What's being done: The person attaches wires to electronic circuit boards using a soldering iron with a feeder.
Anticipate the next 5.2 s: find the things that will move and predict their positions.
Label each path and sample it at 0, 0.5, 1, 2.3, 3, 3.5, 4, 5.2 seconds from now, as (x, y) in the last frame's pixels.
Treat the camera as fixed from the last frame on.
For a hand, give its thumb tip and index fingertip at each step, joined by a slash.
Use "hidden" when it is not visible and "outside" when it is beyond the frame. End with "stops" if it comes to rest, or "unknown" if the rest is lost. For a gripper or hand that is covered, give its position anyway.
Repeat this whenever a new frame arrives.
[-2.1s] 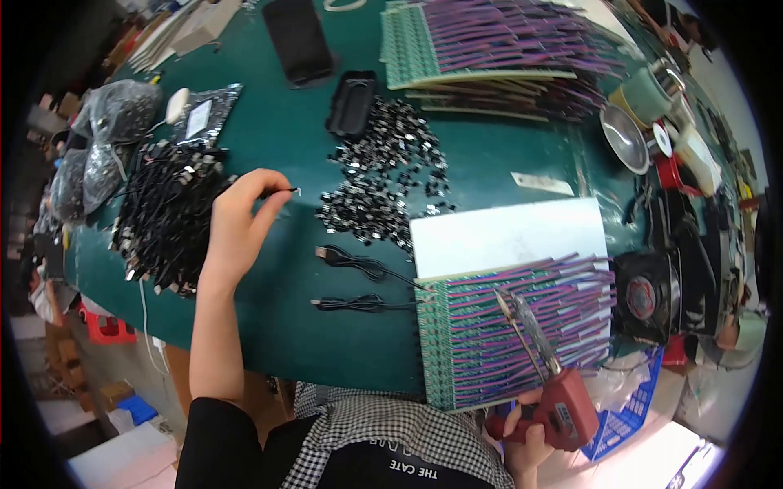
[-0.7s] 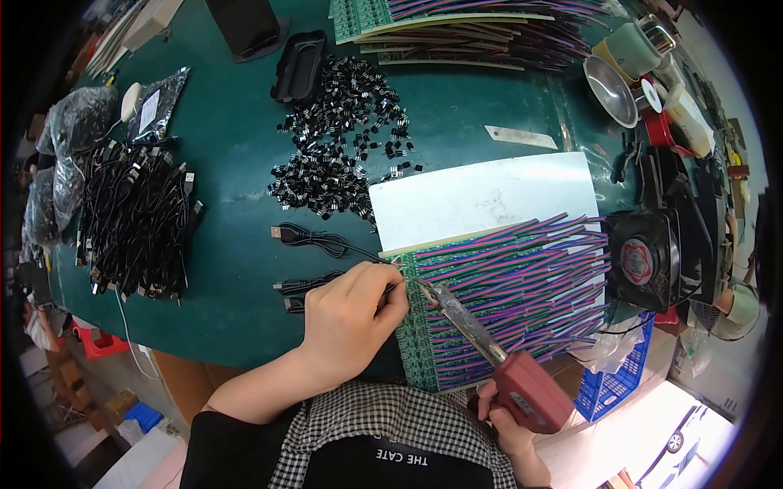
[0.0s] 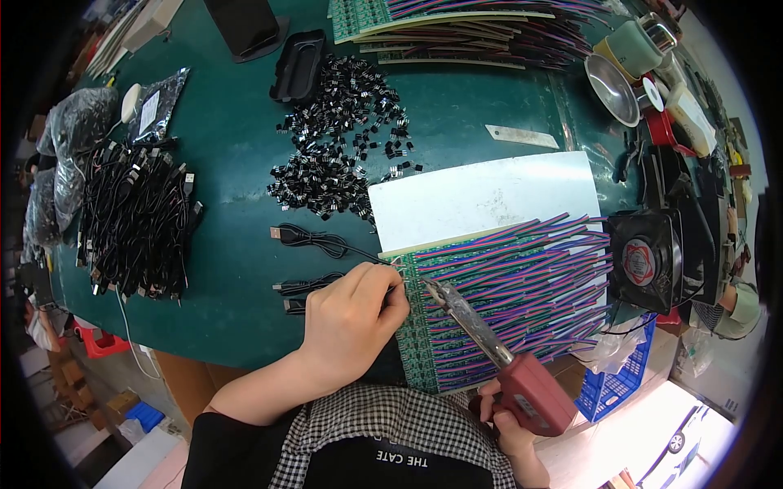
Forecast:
red soldering gun with feeder: (519, 374) (523, 374) (523, 372) (535, 370) (512, 380) (503, 380) (508, 379) (501, 387)
bundled black USB cable: (297, 306) hidden hidden hidden (311, 259) stops
left hand: (391, 287)/(390, 285) (396, 293)/(397, 284) (398, 296)/(394, 288) (390, 289)/(395, 280) (392, 284)/(420, 250) (394, 283)/(425, 244) (390, 282)/(419, 242) (395, 286)/(428, 243)
right hand: (489, 416)/(492, 374) (501, 416)/(491, 379) (502, 416)/(500, 372) (507, 422)/(513, 370) (474, 421)/(489, 376) (469, 423)/(488, 377) (473, 425)/(488, 376) (468, 425)/(494, 373)

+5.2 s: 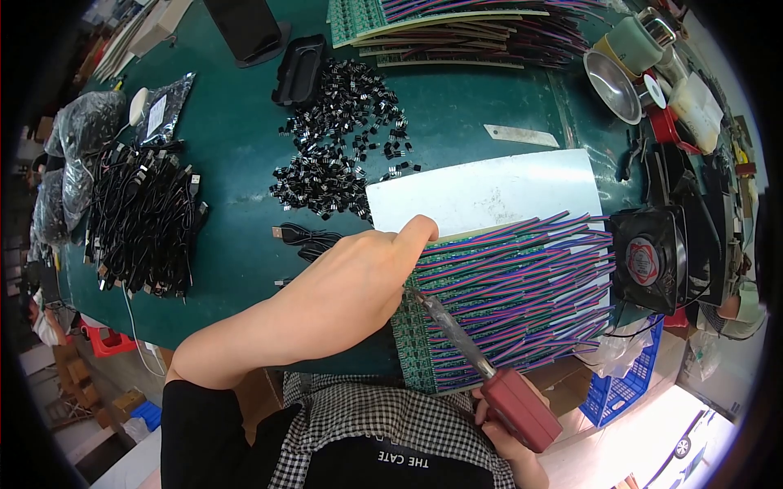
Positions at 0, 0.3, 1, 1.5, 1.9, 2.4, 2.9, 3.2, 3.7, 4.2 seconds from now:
red soldering gun with feeder: (502, 389) (506, 386) (518, 382) (545, 366) (544, 363) (558, 376) (537, 351) (531, 347) (536, 344) (544, 372)
bundled black USB cable: hidden hidden hidden hidden (225, 205) (308, 286) (431, 382) (431, 386) (432, 383) (366, 359)
bundled black USB cable: hidden hidden hidden hidden (236, 251) (259, 264) stops
bundled black USB cable: hidden hidden hidden hidden (231, 204) (220, 226) stops
left hand: (394, 285)/(426, 242) (395, 285)/(429, 240) (393, 287)/(416, 249) (277, 249)/(272, 240) (221, 240)/(226, 223) (234, 258)/(237, 228) (457, 396)/(453, 387) (460, 400)/(455, 390) (461, 393)/(457, 384) (404, 352)/(399, 346)
right hand: (467, 427)/(495, 374) (469, 424)/(492, 384) (478, 417)/(495, 378) (504, 396)/(507, 355) (511, 400)/(518, 362) (526, 419)/(538, 378) (469, 397)/(495, 363) (473, 394)/(495, 358) (470, 392)/(495, 358) (485, 412)/(502, 376)

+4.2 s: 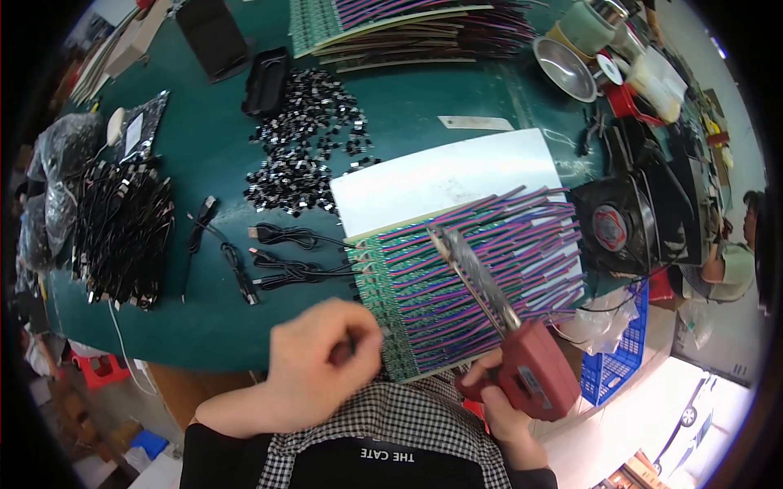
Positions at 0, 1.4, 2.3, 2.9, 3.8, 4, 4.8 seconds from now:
red soldering gun with feeder: (524, 345) (499, 363) (492, 366) (546, 393) (617, 373) (631, 367) (499, 307)
bundled black USB cable: (345, 348) (273, 301) (275, 298) (282, 295) (292, 291) stops
bundled black USB cable: (234, 262) (234, 262) (234, 262) (234, 262) (242, 251) (227, 272) (412, 371)
left hand: (379, 335)/(373, 329) (359, 286)/(360, 279) (368, 292)/(364, 283) (369, 292)/(365, 285) (247, 262)/(233, 265) (223, 262)/(209, 268) (423, 382)/(417, 374)
right hand: (470, 390)/(482, 353) (479, 405)/(478, 358) (471, 410)/(473, 373) (519, 433)/(513, 395) (594, 368)/(627, 368) (594, 365)/(624, 354) (444, 373)/(472, 325)

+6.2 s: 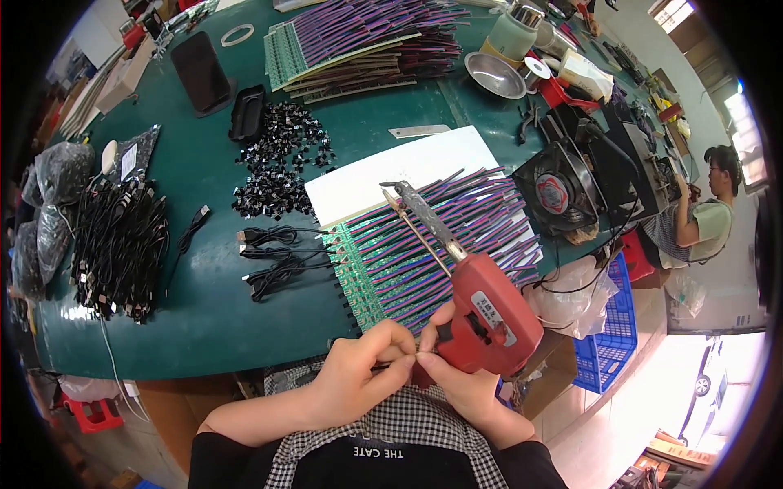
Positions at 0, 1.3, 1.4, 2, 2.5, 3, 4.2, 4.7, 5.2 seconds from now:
red soldering gun with feeder: (477, 284) (480, 289) (479, 293) (491, 330) (484, 349) (478, 353) (483, 352) (482, 357) (501, 339)
bundled black USB cable: (387, 363) (407, 375) (405, 368) (261, 282) stops
left hand: (406, 361)/(404, 350) (425, 360)/(421, 356) (424, 357)/(420, 353) (346, 280)/(340, 271) (348, 279)/(341, 271) (348, 280)/(342, 271) (347, 283)/(345, 273) stops
right hand: (418, 352)/(439, 310) (431, 359)/(450, 309) (429, 353)/(452, 305) (470, 373)/(475, 334) (453, 387)/(461, 364) (455, 387)/(460, 366) (456, 388)/(459, 372) (457, 398)/(461, 377) (493, 380)/(488, 342)

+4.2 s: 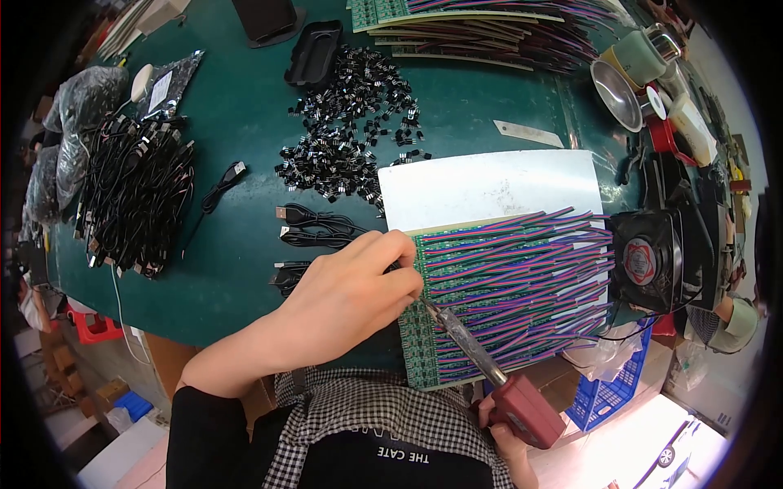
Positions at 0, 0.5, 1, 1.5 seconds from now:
red soldering gun with feeder: (510, 390) (506, 391) (533, 388) (558, 374)
left hand: (402, 303)/(404, 293) (403, 305)/(401, 297) (400, 302)/(400, 297) (216, 207)/(211, 185)
right hand: (471, 416)/(480, 403) (468, 424)/(479, 405) (512, 429)/(518, 381) (537, 410)/(532, 365)

